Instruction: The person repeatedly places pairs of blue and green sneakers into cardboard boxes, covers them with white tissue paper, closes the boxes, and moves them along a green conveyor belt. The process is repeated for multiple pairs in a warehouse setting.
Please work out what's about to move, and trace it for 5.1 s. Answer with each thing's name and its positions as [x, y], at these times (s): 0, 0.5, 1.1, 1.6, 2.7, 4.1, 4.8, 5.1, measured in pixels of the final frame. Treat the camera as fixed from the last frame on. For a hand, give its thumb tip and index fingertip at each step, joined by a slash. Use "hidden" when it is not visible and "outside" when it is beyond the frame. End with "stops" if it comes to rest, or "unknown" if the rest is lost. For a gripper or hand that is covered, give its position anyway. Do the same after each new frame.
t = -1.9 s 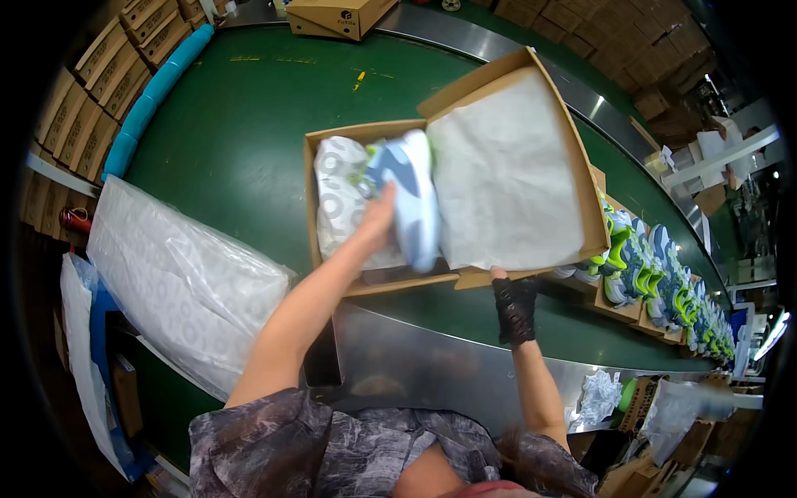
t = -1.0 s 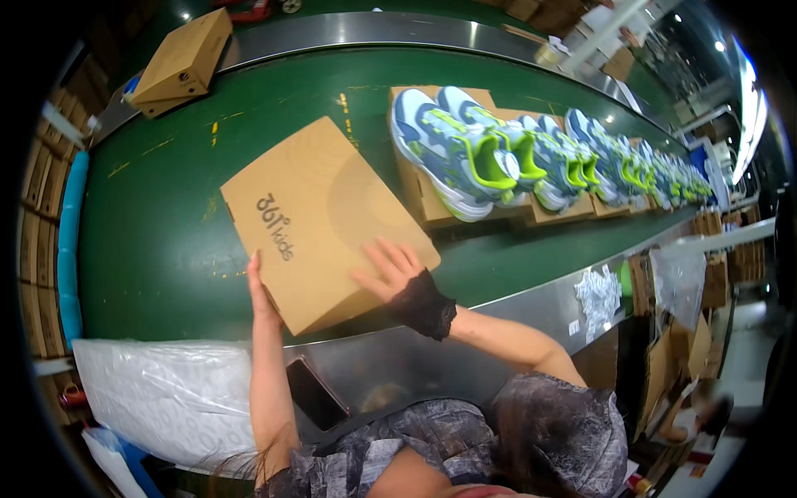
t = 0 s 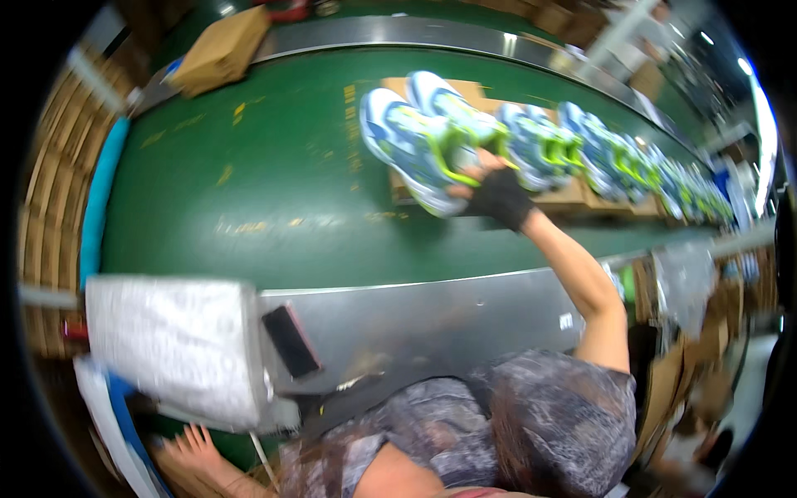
cardboard shoe box: [187, 476] outside outside outside outside hidden hidden hidden
cardboard shoe box: [430, 149] [430, 149] [428, 137] [425, 144] [347, 179] [313, 230] stops
blue and green sneaker: [415, 149] [402, 357] [401, 351] [401, 351] [401, 351] [401, 351] [401, 351] [416, 355]
blue and green sneaker: [458, 115] [419, 307] stops
left hand: [166, 442]/[178, 434] [425, 293]/[414, 284] [435, 279]/[412, 269] [380, 222]/[343, 209] [225, 351]/[202, 347] [244, 224]/[214, 206] [233, 250]/[239, 251] [241, 252]/[244, 251]
right hand: [454, 199]/[458, 179] [478, 352]/[472, 344] [435, 200]/[435, 165] [429, 194]/[423, 156] [351, 257]/[339, 247] [525, 120]/[556, 109] [460, 316]/[461, 311] [467, 372]/[467, 349]

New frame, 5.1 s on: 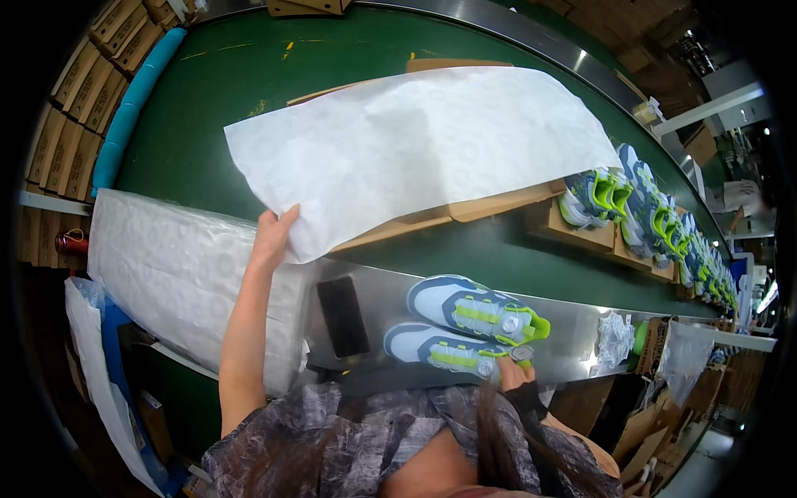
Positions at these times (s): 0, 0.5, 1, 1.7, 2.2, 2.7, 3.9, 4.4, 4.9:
cardboard shoe box: [430, 217] [430, 217] [430, 217] [430, 217] [430, 217] [419, 119] [462, 175] [439, 171] [168, 404]
blue and green sneaker: [448, 352] [419, 191] hidden hidden hidden hidden hidden hidden hidden
blue and green sneaker: [477, 311] [477, 311] [477, 311] [477, 311] [478, 215] [382, 137] hidden hidden hidden
white tissue paper sheet: [417, 149] [394, 148] [400, 111] [433, 121] [433, 121] [433, 121] hidden hidden hidden
blue and green sneaker: [583, 199] [583, 199] [583, 199] [583, 199] [583, 199] [583, 199] [583, 199] [583, 199] [532, 153]
blue and green sneaker: [610, 193] [610, 193] [610, 193] [610, 193] [610, 193] [610, 193] [610, 193] [610, 193] [570, 147]
left hand: [299, 206]/[299, 205] [256, 211]/[256, 202] [342, 130]/[360, 140] [430, 261]/[423, 221] [452, 258]/[438, 224] [396, 138]/[386, 167] [391, 206]/[383, 202] [334, 192]/[357, 188] [194, 462]/[191, 432]
right hand: [491, 380]/[500, 359] [480, 232]/[489, 198] [373, 190]/[378, 182] [543, 271]/[550, 274] [549, 243]/[531, 239] [490, 177]/[490, 177] [489, 257]/[473, 234] [534, 223]/[540, 193] [542, 183]/[554, 156]

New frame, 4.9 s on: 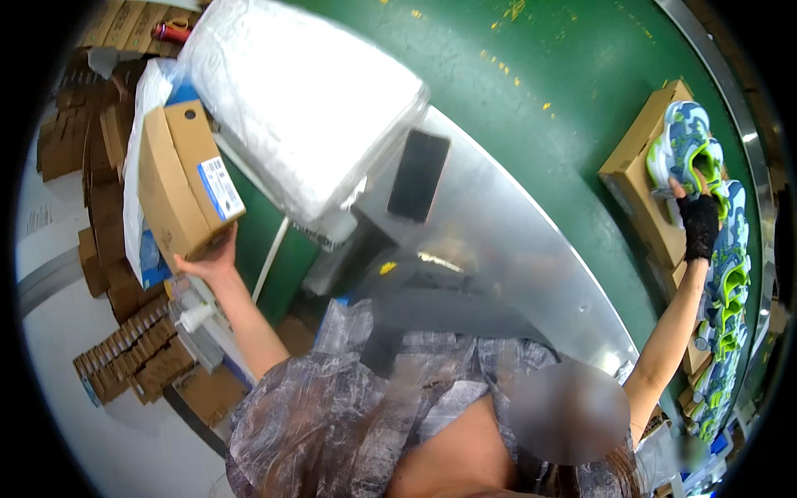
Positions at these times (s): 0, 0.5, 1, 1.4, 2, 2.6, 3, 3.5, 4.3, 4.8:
cardboard shoe box: [187, 178] [210, 277] [210, 277] [210, 277] hidden hidden hidden hidden hidden hidden
cardboard shoe box: [645, 168] [645, 168] [645, 168] [645, 168] [645, 168] [645, 168] [663, 156] [561, 54] [244, 80] [253, 73]
blue and green sneaker: [679, 149] [679, 148] [680, 151] [682, 152] [664, 160] [505, 294] [515, 293] stops
blue and green sneaker: [712, 174] [710, 168] [709, 167] [710, 165] [703, 171] [549, 277] [559, 287] stops
cardboard shoe box: [715, 299] [715, 299] [715, 299] [715, 299] [715, 299] [715, 299] [715, 299] [715, 299] [611, 95] outside
cardboard shoe box: [723, 358] [723, 358] [723, 358] [723, 358] [723, 358] [723, 358] [723, 358] [702, 320] [677, 188] outside
pair of blue and green sneakers: [733, 278] [733, 278] [733, 278] [733, 278] [733, 278] [733, 278] [733, 278] [733, 278] [616, 40] outside
pair of blue and green sneakers: [739, 332] [739, 332] [739, 332] [739, 332] [739, 332] [739, 332] [739, 332] [739, 332] [700, 146] outside
left hand: [175, 243]/[194, 216] [453, 178]/[411, 138] [461, 182]/[411, 141] [426, 214]/[382, 175] [421, 245]/[401, 213] [565, 114]/[555, 93] [606, 105]/[593, 96] [428, 29]/[436, 36] [208, 140]/[227, 136] [230, 144]/[244, 144]
right hand: [673, 183]/[695, 171] [672, 175]/[697, 165] [674, 180]/[697, 185] [676, 179]/[701, 171] [657, 227]/[684, 210] [521, 356]/[530, 337] [638, 353]/[640, 348] [692, 355]/[680, 359] [686, 236]/[677, 232] outside/[482, 6]

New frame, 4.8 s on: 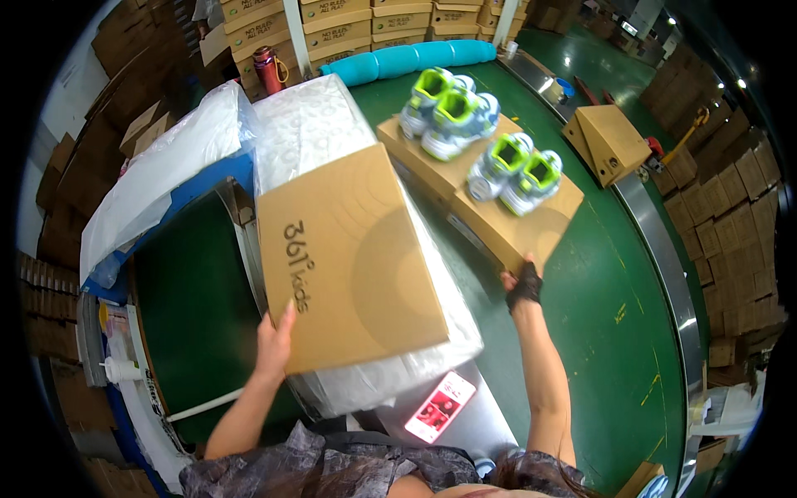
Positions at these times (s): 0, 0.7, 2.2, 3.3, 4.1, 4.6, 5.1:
cardboard shoe box: [349, 259] [370, 265] [599, 469] [573, 415] [579, 409] stops
blue and green sneaker: [469, 482] [469, 482] [469, 482] [469, 482] [469, 482] [469, 482] [485, 485]
white tissue paper sheet: hidden hidden hidden [345, 287] [575, 424] [570, 404] [575, 407]
cardboard shoe box: [430, 156] [407, 103] [407, 103] hidden hidden hidden hidden
cardboard shoe box: [521, 212] [480, 168] stops
pair of blue and green sneakers: [448, 112] [408, 60] stops
pair of blue and green sneakers: [514, 174] [435, 98] stops
small white packet: hidden hidden outside [539, 382] hidden hidden hidden
left hand: [290, 306]/[295, 303] [297, 311]/[304, 301] [502, 461]/[504, 446] [344, 281]/[336, 275] [553, 439]/[572, 418] [530, 326]/[519, 330] [517, 347]/[508, 337]
right hand: [532, 253]/[530, 257] [500, 218]/[494, 219] outside [506, 433]/[517, 415] [627, 491]/[626, 496] outside outside

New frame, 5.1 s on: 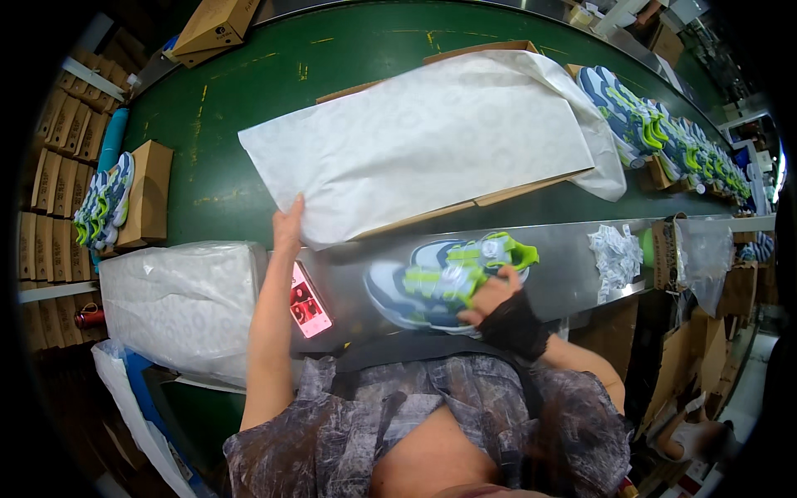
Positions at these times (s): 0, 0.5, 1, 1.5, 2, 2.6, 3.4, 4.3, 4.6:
cardboard shoe box: [448, 199] [448, 199] [448, 199] [448, 199] [448, 199] [448, 199] [342, 142] [190, 290] [209, 422]
blue and green sneaker: [430, 296] [367, 166] hidden hidden hidden hidden hidden hidden hidden
blue and green sneaker: [476, 258] [476, 258] [476, 258] [478, 283] [346, 218] [389, 155] hidden hidden hidden
white tissue paper sheet: [430, 147] [422, 121] [416, 137] [414, 136] [413, 128] [411, 133] hidden hidden hidden
left hand: [302, 195]/[301, 197] [294, 161]/[300, 152] [398, 184]/[374, 145] [447, 301]/[456, 251] [344, 242]/[338, 213] [391, 156]/[390, 181] [314, 173]/[322, 181] [153, 352]/[154, 325] [213, 421]/[227, 408]
right hand: [470, 313]/[469, 307] [382, 162]/[386, 176] [517, 162]/[529, 134] [524, 266]/[507, 269] [490, 69]/[504, 51] [543, 220]/[528, 209] [435, 199]/[405, 175] [543, 190]/[543, 160] [490, 466]/[460, 481]

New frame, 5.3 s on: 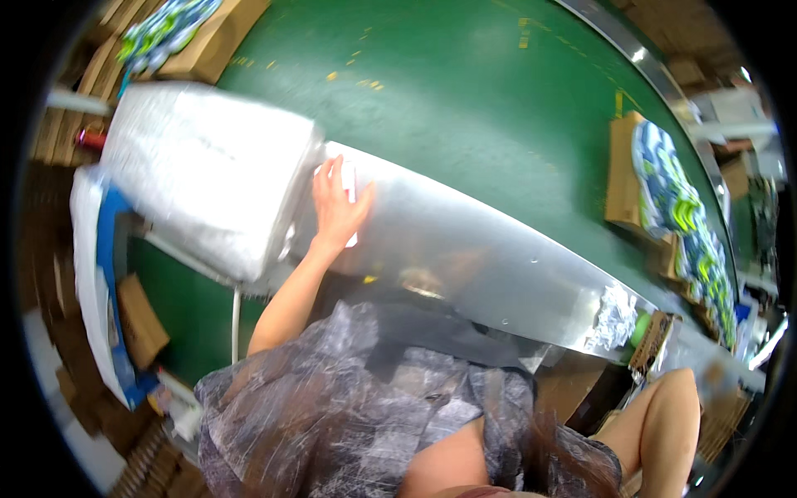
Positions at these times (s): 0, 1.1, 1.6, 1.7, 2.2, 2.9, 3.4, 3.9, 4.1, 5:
cardboard shoe box: [625, 174] [625, 174] [625, 174] [640, 180] [614, 162] [534, 146] stops
pair of blue and green sneakers: [660, 181] [647, 204] [503, 270] [506, 271] [501, 266] stops
small white packet: hidden hidden hidden hidden hidden [583, 296] [622, 239] [466, 132] [466, 132] hidden
white tissue paper sheet: hidden hidden hidden hidden hidden hidden hidden [215, 160] [283, 100] [558, 148]
left hand: [370, 187]/[339, 157] [448, 178]/[439, 157] [548, 233]/[526, 232] [555, 235]/[532, 235] [564, 205]/[567, 184] [437, 164]/[434, 152] [242, 181]/[226, 176] [167, 141]/[173, 144] [287, 83]/[300, 86] [401, 85]/[392, 98]
right hand: [464, 433]/[432, 439] [636, 239]/[645, 218] [608, 222]/[609, 214] [624, 213]/[625, 202] [647, 240]/[656, 229] [572, 292]/[575, 288] [627, 246]/[628, 238] [465, 200]/[471, 156] [450, 208]/[464, 131] [661, 271]/[672, 289]

